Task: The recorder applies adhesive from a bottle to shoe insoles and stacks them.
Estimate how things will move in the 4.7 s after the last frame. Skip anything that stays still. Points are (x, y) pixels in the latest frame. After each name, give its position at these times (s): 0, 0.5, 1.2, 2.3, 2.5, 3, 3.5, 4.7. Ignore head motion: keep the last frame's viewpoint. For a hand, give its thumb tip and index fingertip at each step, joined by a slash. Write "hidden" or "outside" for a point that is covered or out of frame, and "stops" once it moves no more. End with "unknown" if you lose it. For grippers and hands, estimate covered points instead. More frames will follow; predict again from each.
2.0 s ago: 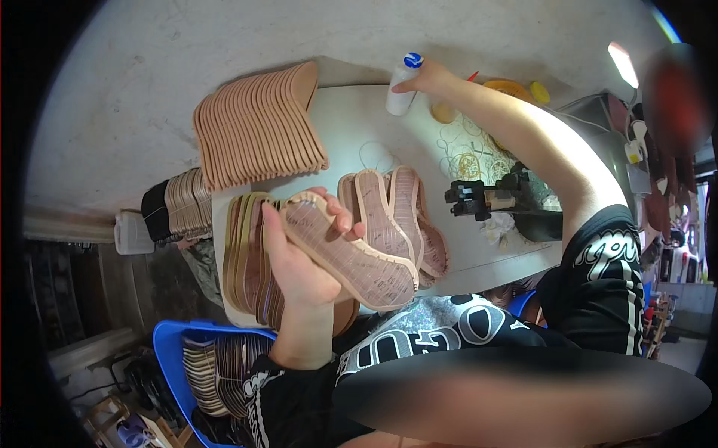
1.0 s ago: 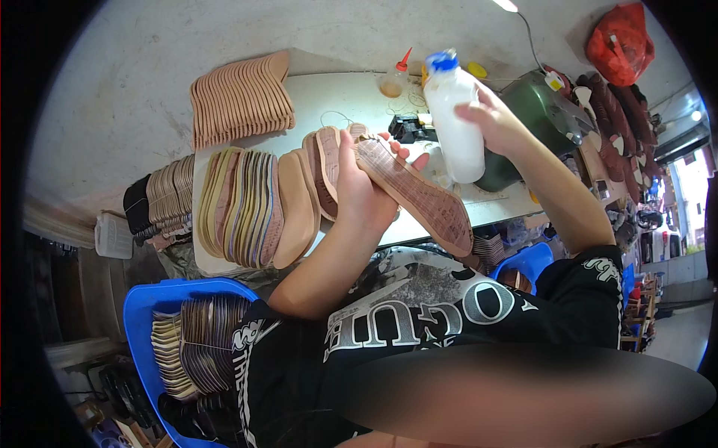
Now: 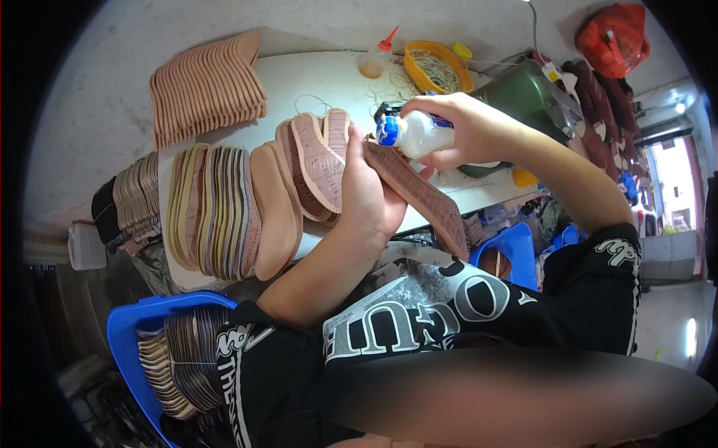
white glue bottle with blue cap: (418, 133) (413, 132) (418, 121) (339, 46) stops
pink insole with tan edging: (421, 197) (421, 195) (414, 191) (345, 174) (393, 186) (448, 218) (447, 220) (411, 206)
left hand: (349, 130)/(395, 122) (347, 132)/(389, 123) (332, 130)/(381, 127) (260, 133)/(311, 127) (309, 129)/(370, 126) (394, 144)/(435, 144) (391, 150)/(430, 151) (333, 119)/(378, 132)
right hand: (431, 160)/(407, 121) (429, 159)/(403, 122) (412, 145)/(399, 105) (338, 70)/(350, 46) (365, 143)/(342, 109) (427, 163)/(420, 162) (429, 181)/(411, 150) (445, 182)/(437, 181)

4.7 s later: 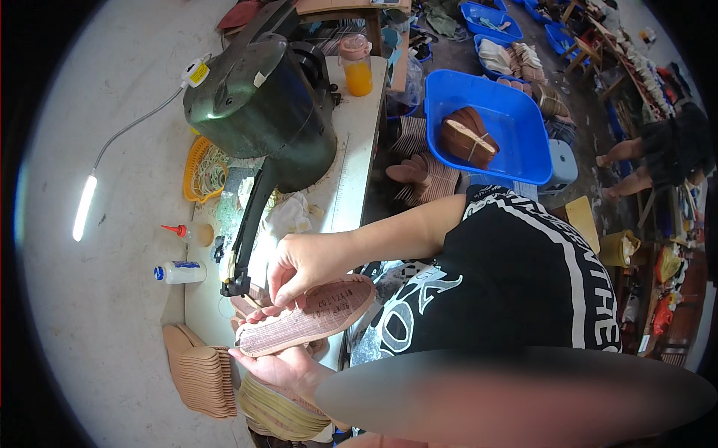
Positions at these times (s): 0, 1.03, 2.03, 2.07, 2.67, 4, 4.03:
pink insole with tan edging: (306, 318) (300, 290) (219, 364) (221, 365) (226, 367) (227, 376) (228, 376)
left hand: (229, 349)/(241, 322) (238, 351)/(239, 293) (232, 339)/(198, 362) (234, 340)/(199, 363) (241, 333)/(205, 360) (260, 341)/(184, 374) (260, 341)/(184, 374)
right hand: (283, 307)/(282, 307) (289, 279)/(294, 282) (240, 355)/(221, 351) (241, 359)/(222, 355) (229, 370)/(225, 361) (230, 383)/(227, 377) (231, 381)/(226, 377)

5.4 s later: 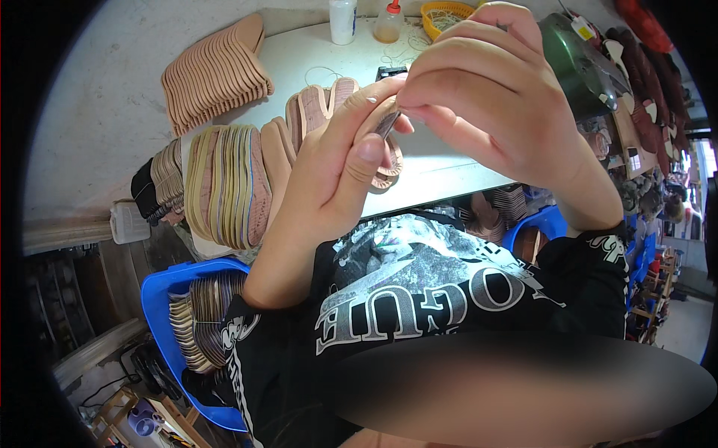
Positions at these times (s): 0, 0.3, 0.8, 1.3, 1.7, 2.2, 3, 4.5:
pink insole with tan edging: (383, 121) (371, 159) (381, 126) (378, 113) (422, 117) (437, 126) (434, 119) (394, 61)
left hand: (382, 135)/(402, 80) (358, 108)/(403, 98) (366, 138)/(402, 150) (357, 104)/(395, 113) (389, 102)/(410, 124) (396, 106)/(412, 129) (381, 100)/(412, 125) (387, 62)/(370, 71)
right hand: (420, 114)/(420, 95) (401, 102)/(401, 89) (393, 121)/(395, 122) (386, 108)/(389, 99) (403, 107)/(413, 105) (416, 118)/(425, 110) (418, 122)/(420, 110) (383, 77)/(357, 83)

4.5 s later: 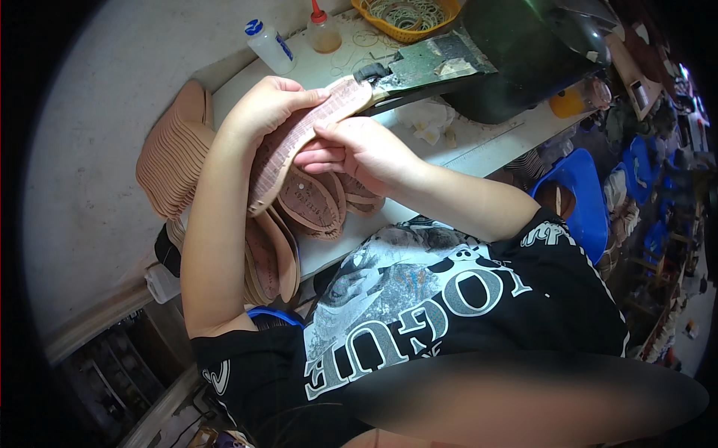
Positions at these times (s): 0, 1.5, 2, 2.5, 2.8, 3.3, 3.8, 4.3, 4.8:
pink insole with tan edging: (303, 134) (318, 185) stops
pink insole with yellowish-tan edging: (283, 252) (256, 234) (249, 245) (274, 93) (306, 100) (332, 82) (347, 101) (361, 80) (346, 69)
left hand: (325, 93)/(313, 108) (288, 252)/(266, 234) (244, 245)/(237, 245) (253, 184)/(257, 187) (286, 104)/(297, 96) (327, 107)/(319, 95) (324, 81)/(317, 80) (333, 72)/(329, 75) (322, 64)/(310, 71)
right hand: (320, 121)/(299, 135) (329, 173)/(357, 184) (380, 183)/(366, 195) (333, 169)/(317, 151) (360, 135)/(328, 153) (348, 139)/(356, 157) (375, 162)/(357, 157) (384, 159)/(366, 158) (358, 146)/(344, 154)

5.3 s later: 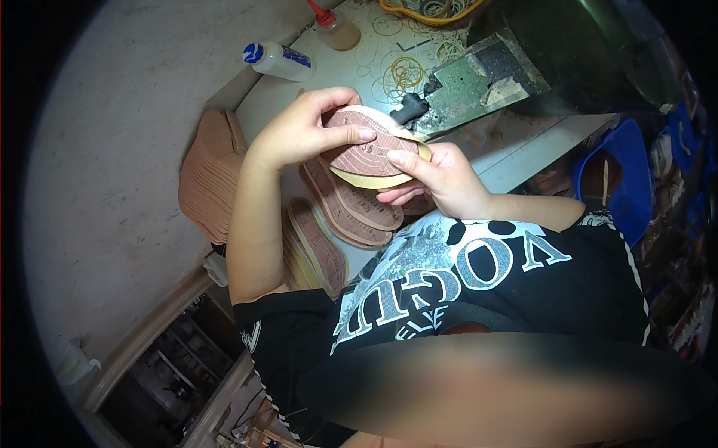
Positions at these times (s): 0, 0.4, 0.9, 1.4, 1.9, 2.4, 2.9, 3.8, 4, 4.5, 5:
pink insole with yellowish-tan edging: (370, 147) (360, 150) (366, 180) (366, 187) (353, 227) (380, 257) (377, 228) (386, 235) (384, 241) (384, 243) (388, 215)
left hand: (371, 137)/(356, 126) (361, 133)/(349, 130) (365, 131)/(360, 149) (346, 147)/(356, 157) (351, 243)/(346, 200) (375, 263)/(378, 234) (378, 241)/(369, 202) (385, 206)/(368, 174) (385, 211)/(365, 178) (390, 211)/(377, 180) (377, 183)/(374, 169)
right hand: (395, 153)/(378, 166) (390, 143)/(375, 160) (384, 128)/(374, 135) (368, 156)/(371, 164) (384, 263)/(391, 250) (413, 278)/(426, 268) (412, 223)/(402, 207) (404, 175)/(407, 166) (403, 186)/(404, 178) (407, 189)/(418, 177) (393, 214)/(380, 202)

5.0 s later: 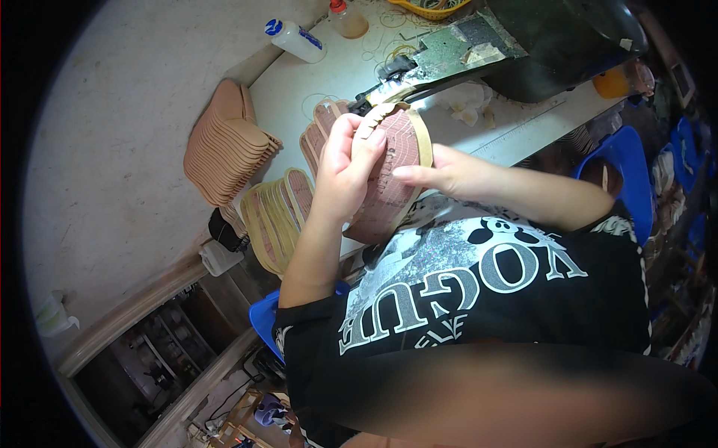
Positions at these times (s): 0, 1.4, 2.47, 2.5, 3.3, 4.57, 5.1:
pink insole with yellowish-tan edging: (388, 171) (398, 136) (399, 115) (398, 113) (397, 111) (374, 155) (414, 128)
left hand: (380, 135)/(378, 126) (374, 92)/(360, 127) (361, 76)/(317, 60) (364, 77)/(325, 52) (390, 104)/(373, 90) (377, 103)/(372, 123) (378, 89)/(358, 128)
right hand: (393, 168)/(381, 163) (404, 154)/(396, 157) (421, 146)/(411, 154) (418, 143)/(409, 151) (415, 120)/(391, 134) (384, 90)/(376, 108) (447, 135)/(439, 142)

